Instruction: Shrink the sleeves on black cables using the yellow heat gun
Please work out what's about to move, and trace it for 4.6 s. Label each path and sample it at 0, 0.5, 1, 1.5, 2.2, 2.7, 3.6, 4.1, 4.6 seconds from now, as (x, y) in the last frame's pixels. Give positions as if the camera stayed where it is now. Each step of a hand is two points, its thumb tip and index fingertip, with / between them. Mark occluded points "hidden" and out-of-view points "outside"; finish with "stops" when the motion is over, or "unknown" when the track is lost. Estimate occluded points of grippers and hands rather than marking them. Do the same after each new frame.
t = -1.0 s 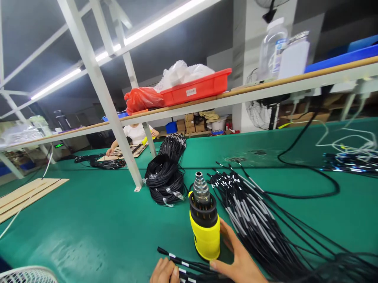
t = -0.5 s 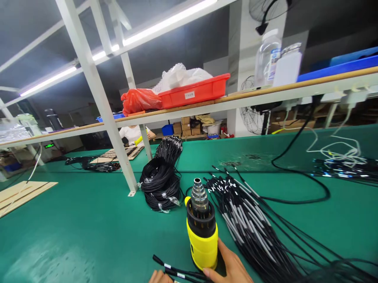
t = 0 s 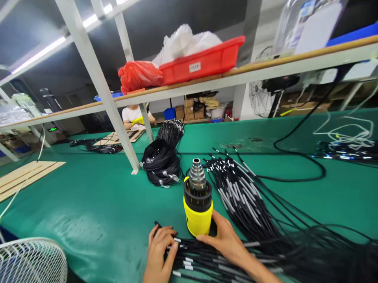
black cable with white sleeve: hidden (190, 273) outside (207, 183) (198, 161) stops
left hand: (174, 244)/(178, 246) (172, 278)/outside outside (182, 175)/(173, 211) (182, 156)/(177, 175) (181, 153)/(177, 170) (181, 150)/(181, 177) (185, 159)/(180, 171) (183, 151)/(179, 171)
right hand: (198, 234)/(199, 209) (229, 240)/(222, 222) outside (219, 175)/(242, 181) (205, 157)/(222, 160) (203, 155)/(219, 159) (204, 151)/(220, 160) (204, 154)/(214, 165) (206, 153)/(212, 169)

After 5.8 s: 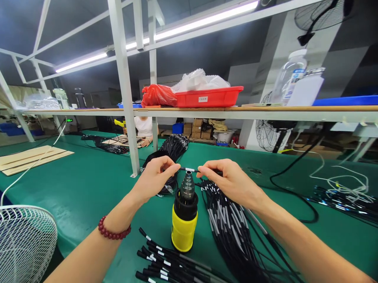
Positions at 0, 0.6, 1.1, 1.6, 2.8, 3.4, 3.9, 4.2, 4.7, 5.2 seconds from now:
left hand: (181, 163)/(175, 173) (181, 165)/(174, 174) (179, 161)/(173, 182) (180, 167)/(175, 170) (180, 167)/(176, 175) (181, 169)/(176, 173) (180, 162)/(173, 179) (179, 162)/(175, 179) (183, 166)/(176, 175) (181, 159)/(171, 181)

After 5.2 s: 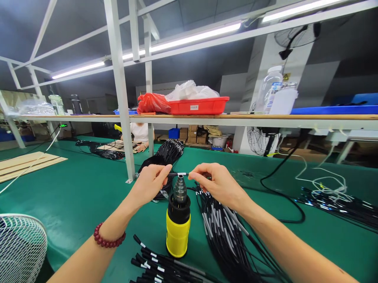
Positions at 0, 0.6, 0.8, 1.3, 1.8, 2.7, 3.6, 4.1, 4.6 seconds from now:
black cable with white sleeve: (182, 174) (180, 174) (180, 174) (180, 173) (179, 161) (181, 172) stops
left hand: (172, 164)/(164, 184) (172, 164)/(166, 183) (172, 166)/(165, 180) (171, 167)/(167, 177) (168, 162)/(165, 169) (171, 167)/(167, 180) (169, 166)/(163, 185) (168, 164)/(164, 185) (171, 170)/(167, 175)
right hand: (190, 172)/(190, 183) (189, 172)/(189, 180) (190, 172)/(189, 183) (189, 172)/(190, 179) (188, 160)/(191, 169) (189, 169)/(191, 183) (188, 170)/(195, 186) (183, 171)/(193, 182) (184, 171)/(190, 179)

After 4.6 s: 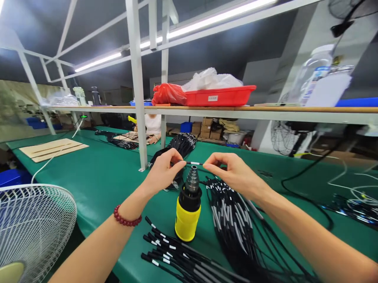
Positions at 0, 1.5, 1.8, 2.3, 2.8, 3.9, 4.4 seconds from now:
left hand: (186, 160)/(182, 164) (187, 155)/(177, 174) (187, 159)/(182, 171) (188, 161)/(184, 167) (186, 154)/(180, 174) (186, 157)/(180, 172) (185, 159)/(180, 167)

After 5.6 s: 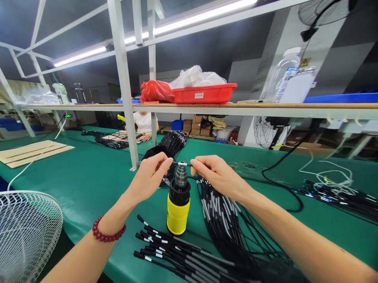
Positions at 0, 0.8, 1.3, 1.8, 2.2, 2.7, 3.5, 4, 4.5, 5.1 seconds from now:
black cable with white sleeve: (182, 164) (183, 160) (182, 160) (182, 160) (183, 161) (183, 161) (173, 196) (177, 191) (182, 165) (181, 161)
left hand: (172, 157)/(166, 172) (174, 153)/(168, 169) (173, 156)/(168, 163) (173, 153)/(168, 169) (174, 156)/(170, 166) (174, 160)/(173, 161) (151, 191)/(155, 192) (161, 182)/(156, 208) (169, 153)/(164, 178) (170, 151)/(165, 169)
right hand: (190, 160)/(195, 177) (192, 156)/(196, 170) (189, 158)/(193, 168) (191, 159)/(192, 170) (190, 159)/(191, 167) (191, 161)/(192, 166) (184, 191)/(187, 215) (186, 186)/(196, 203) (188, 165)/(197, 177) (190, 161)/(193, 172)

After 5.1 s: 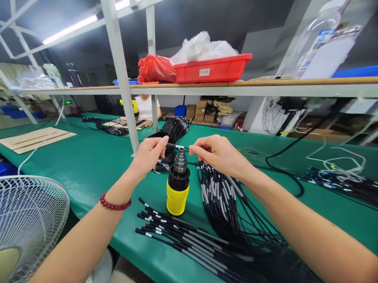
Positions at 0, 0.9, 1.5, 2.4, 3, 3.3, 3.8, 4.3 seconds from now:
black cable with white sleeve: (180, 147) (182, 146) (182, 146) (155, 215) (149, 223) (151, 220) (151, 228) (151, 231)
left hand: (169, 136)/(163, 156) (172, 143)/(170, 149) (173, 142)/(168, 152) (129, 206)/(140, 217) (149, 224)/(157, 217) (147, 222)/(158, 217) (150, 220)/(158, 223) (149, 224)/(154, 225)
right hand: (190, 147)/(193, 158) (191, 147)/(193, 156) (193, 146)/(195, 154) (166, 211)/(170, 235) (151, 222)/(155, 248) (152, 222)/(154, 245) (151, 228)/(157, 248) (151, 230)/(153, 250)

